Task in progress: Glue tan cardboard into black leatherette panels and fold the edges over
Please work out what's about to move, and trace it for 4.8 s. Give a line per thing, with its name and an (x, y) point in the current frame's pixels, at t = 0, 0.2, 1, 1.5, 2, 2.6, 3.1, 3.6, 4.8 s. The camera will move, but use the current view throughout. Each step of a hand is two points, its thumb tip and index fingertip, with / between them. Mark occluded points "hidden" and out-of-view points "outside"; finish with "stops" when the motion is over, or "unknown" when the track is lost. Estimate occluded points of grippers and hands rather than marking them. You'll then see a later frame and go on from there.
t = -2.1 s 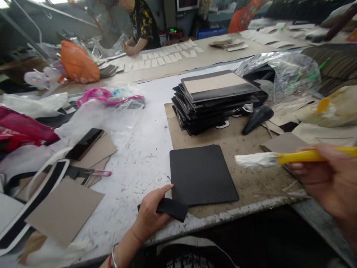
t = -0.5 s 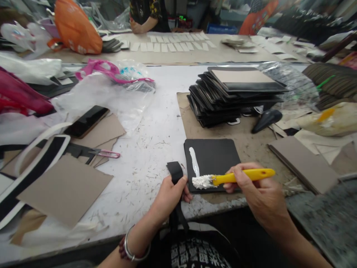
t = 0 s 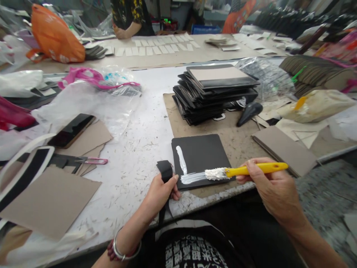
yellow-handled glue brush: (245, 170) (264, 170) (266, 159) (297, 168) (298, 174) (253, 170) (350, 203) (252, 178) (302, 177)
bunch of black strips: (166, 185) (167, 184) (168, 183) (169, 185) (168, 190) (169, 185) (173, 178) (177, 171) (175, 164)
black leatherette panel: (201, 159) (201, 159) (201, 159) (201, 159) (201, 159) (201, 159) (201, 159) (203, 161) (243, 147)
right hand: (247, 161)/(246, 165) (267, 162)/(264, 166) (266, 152)/(263, 157) (303, 158)/(293, 164) (305, 166)/(295, 171) (251, 160)/(248, 164) (356, 177)/(337, 185) (249, 177)/(250, 186) (286, 155)/(283, 162)

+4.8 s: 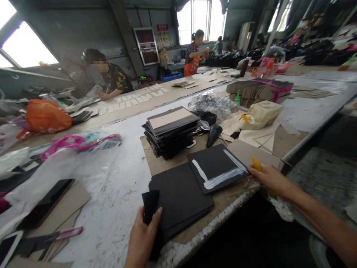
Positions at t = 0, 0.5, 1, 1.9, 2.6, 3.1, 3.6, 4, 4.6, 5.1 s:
yellow-handled glue brush: (267, 184) (241, 182) (207, 179) (152, 183) (168, 210) (201, 197) (214, 176) (194, 171) (202, 184) (204, 183)
bunch of black strips: (150, 210) (147, 214) (133, 226) (135, 226) (137, 226) (136, 226) (135, 225) (133, 226) stops
left hand: (159, 208)/(153, 207) (156, 210)/(151, 208) (145, 213)/(142, 232) (147, 214)/(144, 225) (148, 216)/(144, 229) (149, 217)/(145, 227) (149, 216)/(144, 229) (148, 216)/(144, 230) (149, 215)/(144, 233) (149, 217)/(144, 233)

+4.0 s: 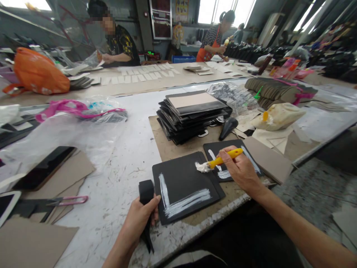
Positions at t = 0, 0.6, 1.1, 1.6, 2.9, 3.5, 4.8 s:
yellow-handled glue brush: (219, 160) (228, 174) (234, 173) (260, 156) (236, 155) (249, 164) (271, 141)
bunch of black strips: (146, 203) (147, 203) (147, 203) (136, 208) (215, 224) (253, 216) (253, 208)
left hand: (163, 195)/(156, 207) (164, 195)/(157, 210) (164, 197)/(157, 210) (156, 210)/(153, 210) (236, 207)/(240, 207) (234, 211)/(238, 206) (232, 205)/(239, 206)
right hand: (222, 152)/(220, 156) (227, 164)/(226, 170) (238, 166)/(233, 171) (265, 148)/(259, 152) (233, 150)/(232, 153) (250, 154)/(246, 159) (276, 132)/(269, 136)

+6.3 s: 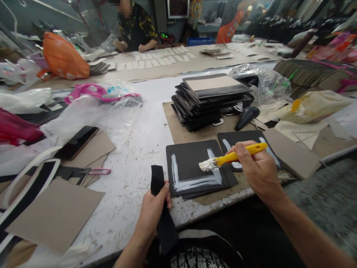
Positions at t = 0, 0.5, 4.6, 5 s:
yellow-handled glue brush: (233, 156) (191, 148) (326, 158) (351, 166)
tan cardboard sheet: (291, 151) (291, 151) (297, 152) (303, 152)
right hand: (238, 144)/(233, 150) (192, 139)/(192, 145) (306, 153)/(311, 158) (307, 153)/(315, 153)

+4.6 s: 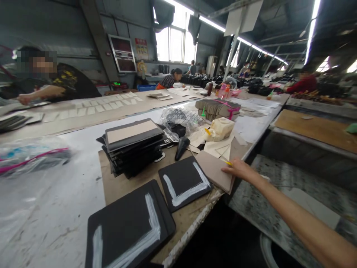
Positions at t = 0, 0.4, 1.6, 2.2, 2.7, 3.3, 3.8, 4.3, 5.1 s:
yellow-handled glue brush: (234, 166) (247, 168) (204, 245) (198, 265) (165, 253) (166, 218) (166, 219) (167, 218) (168, 220)
bunch of black strips: hidden hidden outside outside outside (69, 262) outside outside outside
tan cardboard sheet: (215, 170) (215, 169) (155, 214) outside outside (123, 235) (122, 236) (123, 236) (125, 238)
right hand: (224, 166)/(229, 168) (224, 166)/(229, 164) (183, 224)/(187, 230) (175, 256)/outside (144, 236)/(152, 241) (152, 221)/(164, 225) (152, 224)/(165, 227) (155, 222)/(165, 226) (158, 220)/(166, 226)

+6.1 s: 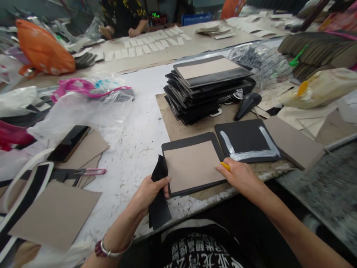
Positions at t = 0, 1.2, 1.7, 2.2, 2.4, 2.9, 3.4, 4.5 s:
yellow-handled glue brush: (228, 168) (234, 171) (243, 173) (248, 183) (242, 175) (236, 164) (233, 166) (241, 155)
bunch of black strips: (159, 191) (160, 192) (160, 191) (155, 193) (159, 197) (168, 189) (167, 189) (161, 193)
black leatherette panel: (194, 163) (194, 163) (194, 163) (202, 170) (201, 171) (203, 162) (200, 164) (195, 162)
tan cardboard sheet: (194, 166) (194, 166) (195, 169) (201, 171) (200, 172) (202, 164) (200, 166) (195, 163)
left hand: (173, 177)/(167, 191) (173, 177)/(168, 193) (171, 176)/(165, 193) (170, 181)/(162, 197) (173, 181)/(165, 198) (179, 175)/(171, 188) (181, 173)/(173, 188) (174, 174)/(166, 190)
right hand: (218, 166)/(225, 172) (219, 167)/(227, 170) (222, 168)/(231, 174) (226, 175)/(232, 180) (223, 171)/(234, 178) (223, 162)/(232, 167) (222, 163)/(228, 167) (226, 151)/(233, 154)

